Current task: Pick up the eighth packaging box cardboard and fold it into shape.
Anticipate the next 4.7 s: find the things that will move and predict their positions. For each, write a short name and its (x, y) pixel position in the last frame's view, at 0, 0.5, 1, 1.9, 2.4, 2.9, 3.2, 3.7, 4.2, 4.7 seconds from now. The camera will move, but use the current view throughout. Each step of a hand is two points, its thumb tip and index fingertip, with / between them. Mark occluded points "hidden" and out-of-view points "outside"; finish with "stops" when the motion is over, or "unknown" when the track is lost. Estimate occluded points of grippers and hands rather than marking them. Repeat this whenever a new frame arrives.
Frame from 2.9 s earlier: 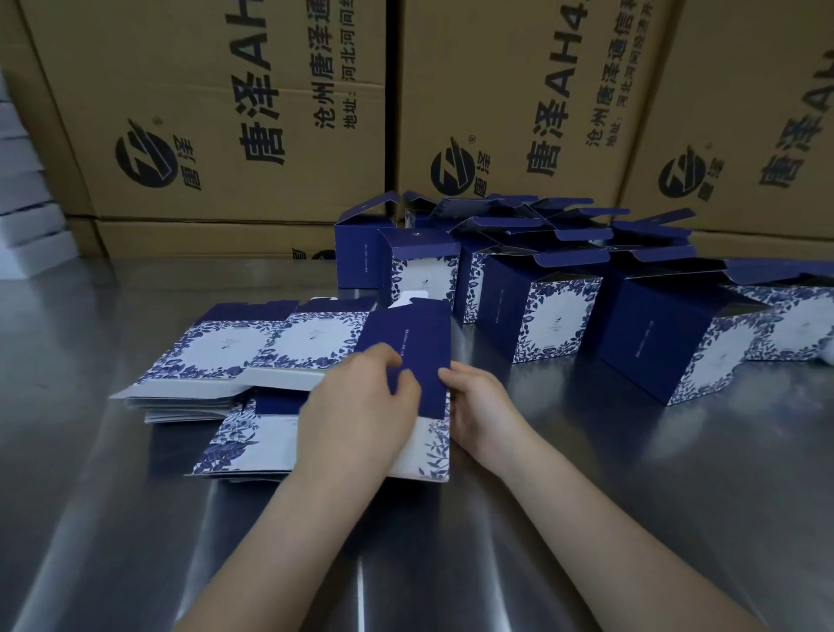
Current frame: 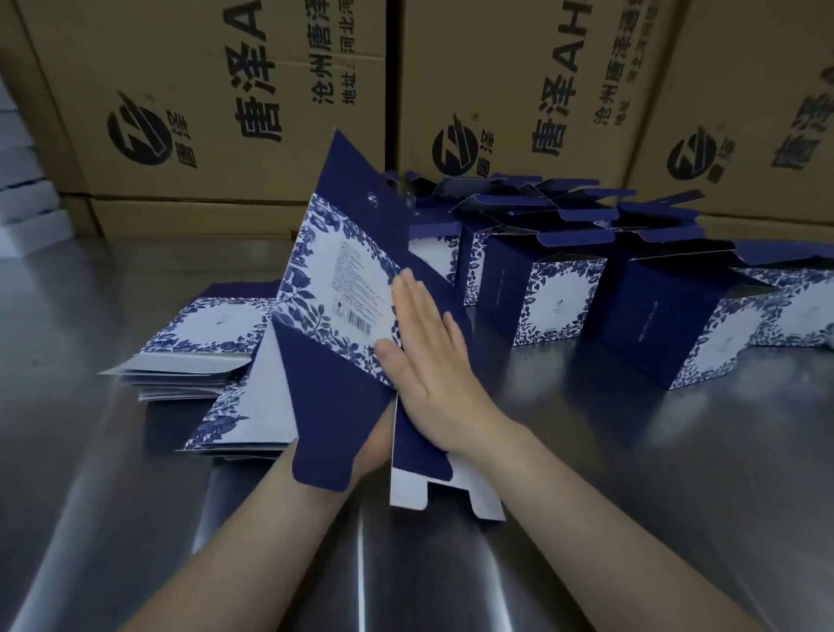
navy and white floral packaging box: (371, 319) (364, 325) (383, 311) (439, 255) (421, 272) (423, 274) (425, 277) (425, 279) (426, 284) (431, 292)
right hand: (382, 339)/(397, 275) (381, 339)/(389, 280) (454, 288)/(444, 249) (487, 278)/(473, 255) (482, 289)/(510, 268) (514, 283)/(495, 249) (531, 279)/(523, 233) (490, 290)/(518, 241) (487, 290)/(487, 238) (476, 288)/(481, 218)

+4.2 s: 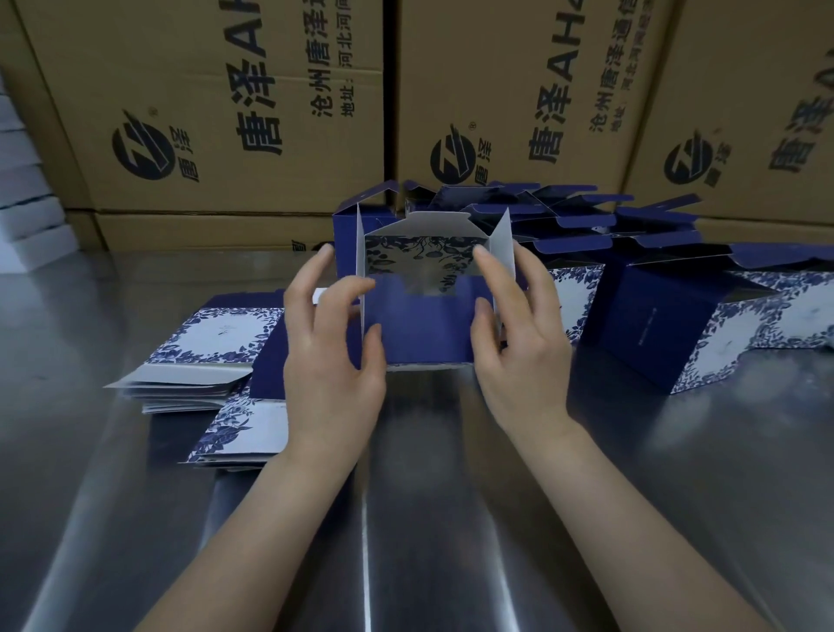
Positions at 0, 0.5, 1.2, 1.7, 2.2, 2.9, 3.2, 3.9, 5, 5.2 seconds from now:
navy and white floral packaging box: (424, 295) (429, 302) (427, 313) (434, 319) (427, 329) (424, 333) stops
left hand: (371, 328)/(372, 280) (376, 339)/(392, 272) (376, 325)/(386, 282) (386, 320)/(391, 282) (387, 326)/(390, 286) (379, 328)/(380, 275) (395, 324)/(383, 280) (413, 345)/(373, 253) (411, 337)/(363, 253) (421, 332)/(363, 245)
right hand: (484, 299)/(483, 248) (474, 297)/(476, 229) (471, 304)/(503, 237) (476, 298)/(492, 257) (467, 305)/(483, 253) (474, 309)/(467, 260) (450, 316)/(466, 264) (427, 345)/(455, 258) (429, 338)/(462, 262) (434, 331)/(467, 255)

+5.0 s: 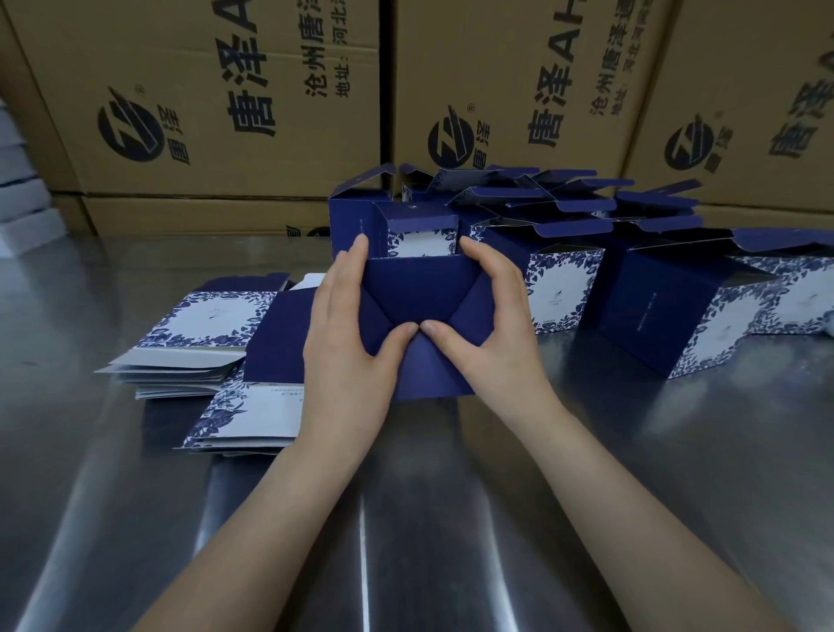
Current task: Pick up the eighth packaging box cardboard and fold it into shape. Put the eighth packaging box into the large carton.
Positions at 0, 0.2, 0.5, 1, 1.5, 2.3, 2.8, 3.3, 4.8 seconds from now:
navy and white floral packaging box: (424, 326) (425, 321) (436, 314) (428, 279) (421, 281) (411, 291) (426, 292) (425, 293) (452, 296)
left hand: (409, 320)/(360, 233) (420, 315)/(361, 224) (382, 296)/(380, 236) (353, 289)/(373, 242) (332, 278)/(358, 260) (349, 297)/(331, 232) (378, 341)/(366, 270) (381, 337)/(356, 255) (393, 359)/(378, 278)
right hand: (428, 321)/(462, 243) (433, 314)/(467, 236) (413, 320)/(477, 231) (463, 286)/(494, 256) (519, 268)/(457, 271) (449, 289)/(466, 233) (483, 285)/(480, 249) (480, 301)/(478, 253) (390, 358)/(394, 366)

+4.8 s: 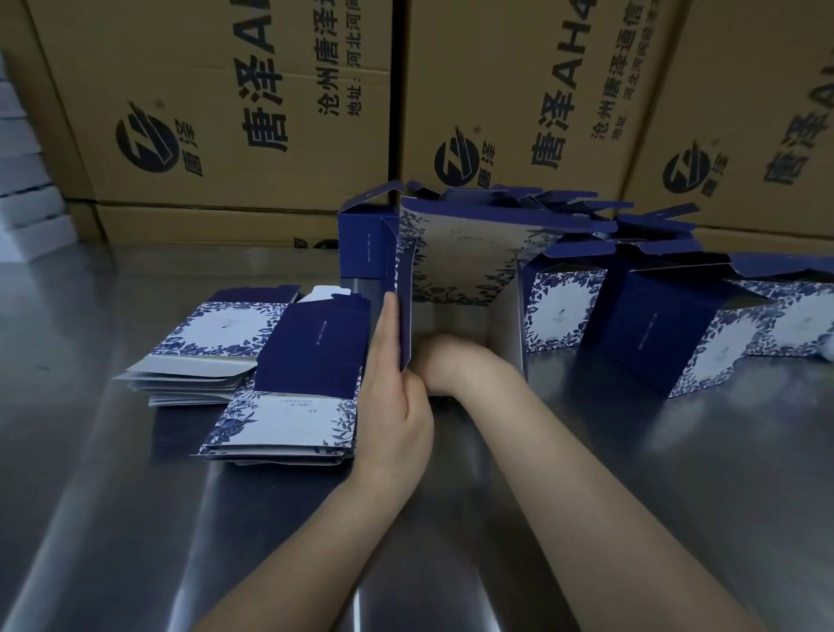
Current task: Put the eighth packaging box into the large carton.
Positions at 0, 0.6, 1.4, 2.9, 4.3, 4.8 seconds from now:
navy and white floral packaging box: (463, 313) (460, 316) (445, 316) (454, 365) (439, 372) (439, 371)
left hand: (405, 373)/(394, 294) (406, 384)/(389, 301) (404, 359)/(377, 282) (411, 343)/(429, 313) (372, 323)/(398, 305) (377, 326)/(395, 306)
right hand: (400, 371)/(403, 379) (399, 349)/(408, 357) (443, 289)/(404, 274) (486, 298)/(498, 273) (481, 326)/(464, 308) (487, 324)/(466, 310)

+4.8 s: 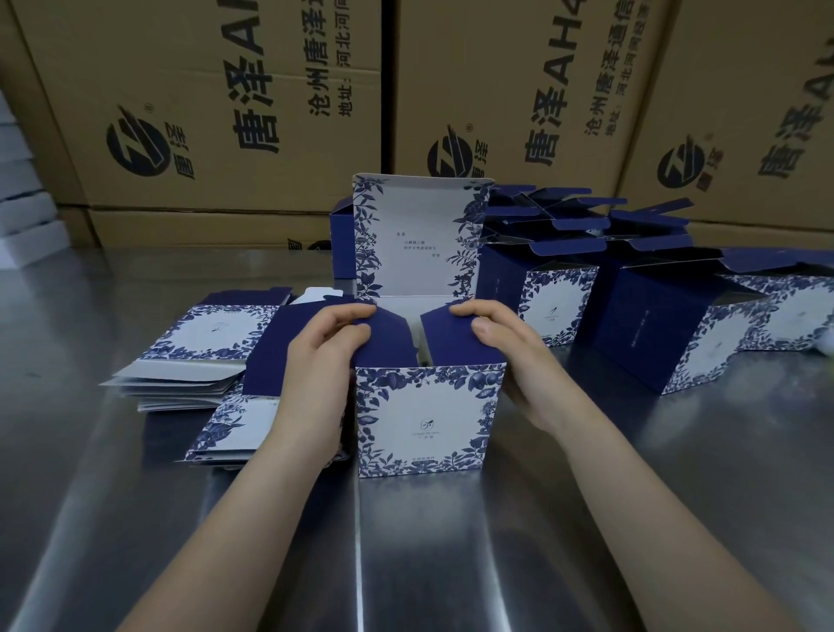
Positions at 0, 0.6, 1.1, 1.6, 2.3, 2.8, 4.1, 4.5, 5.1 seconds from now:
navy and white floral packaging box: (426, 373) (426, 371) (426, 371) (427, 381) (426, 381) (421, 364) (415, 357) stops
left hand: (364, 328)/(381, 307) (375, 318)/(381, 305) (362, 302)/(346, 271) (363, 310)/(376, 280) (364, 322)/(378, 308) (406, 338)/(377, 283) (408, 336)/(420, 326) (399, 338)/(408, 321) (384, 340)/(401, 322)
right hand: (473, 325)/(452, 311) (475, 310)/(460, 300) (474, 303)/(483, 269) (470, 310)/(459, 283) (473, 319)/(460, 304) (472, 304)/(453, 295) (424, 337)/(428, 323) (445, 333)/(441, 320) (450, 333)/(441, 324)

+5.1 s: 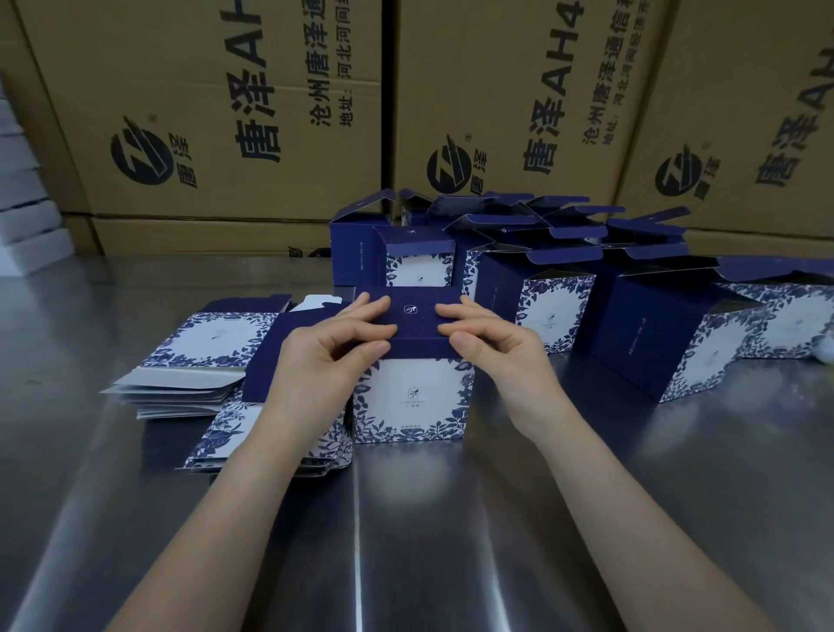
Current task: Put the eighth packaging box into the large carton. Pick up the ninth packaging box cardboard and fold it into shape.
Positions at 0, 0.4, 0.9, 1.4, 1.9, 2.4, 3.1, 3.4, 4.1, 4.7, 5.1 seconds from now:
navy and white floral packaging box: (412, 362) (412, 363) (411, 363) (410, 362) (413, 364) (519, 355) (593, 349) (595, 349) (607, 347) stops
navy and white floral packaging box: (252, 362) (252, 362) (252, 362) (252, 362) (252, 362) (252, 362) (252, 362) (252, 362) (251, 363) (303, 366) (336, 363)
left hand: (381, 348)/(398, 331) (409, 326)/(390, 318) (393, 320)/(367, 287) (381, 319)/(369, 289) (385, 311)/(375, 294) (417, 357)/(443, 366) (445, 410)/(463, 416) (448, 412)/(465, 417) (358, 395)/(319, 352) (401, 390)/(381, 349) (408, 340)/(401, 324)
right hand: (447, 342)/(438, 333) (418, 332)/(434, 320) (425, 327)/(431, 300) (444, 321)/(434, 297) (410, 342)/(413, 307) (492, 347)/(481, 320) (601, 331)/(585, 311) (606, 337)/(590, 316) (426, 365)/(402, 365) (415, 356)/(408, 348) (424, 372)/(417, 336)

